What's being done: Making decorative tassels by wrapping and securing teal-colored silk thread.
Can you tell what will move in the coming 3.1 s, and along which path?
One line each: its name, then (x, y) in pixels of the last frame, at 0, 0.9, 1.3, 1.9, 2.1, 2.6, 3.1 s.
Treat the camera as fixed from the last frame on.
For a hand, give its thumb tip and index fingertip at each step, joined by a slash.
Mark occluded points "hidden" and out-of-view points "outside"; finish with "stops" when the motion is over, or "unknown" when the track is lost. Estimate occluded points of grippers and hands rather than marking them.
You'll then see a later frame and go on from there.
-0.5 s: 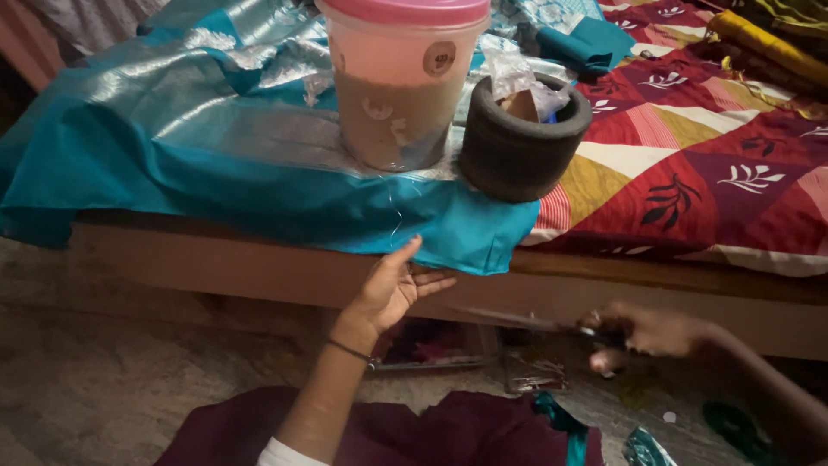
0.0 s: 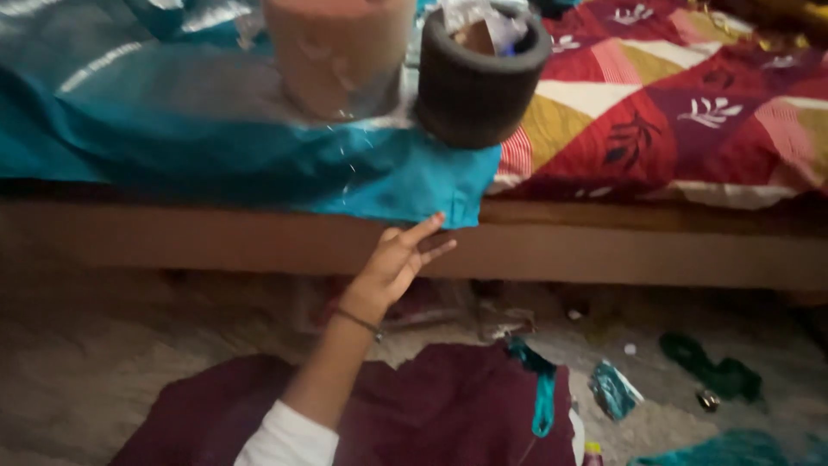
teal silk thread bundle: (543, 399) (499, 341) (486, 305) (476, 295) (477, 294) (482, 295) (475, 295)
left hand: (434, 221)/(440, 218) (453, 226)/(456, 227) (458, 229)/(461, 230) stops

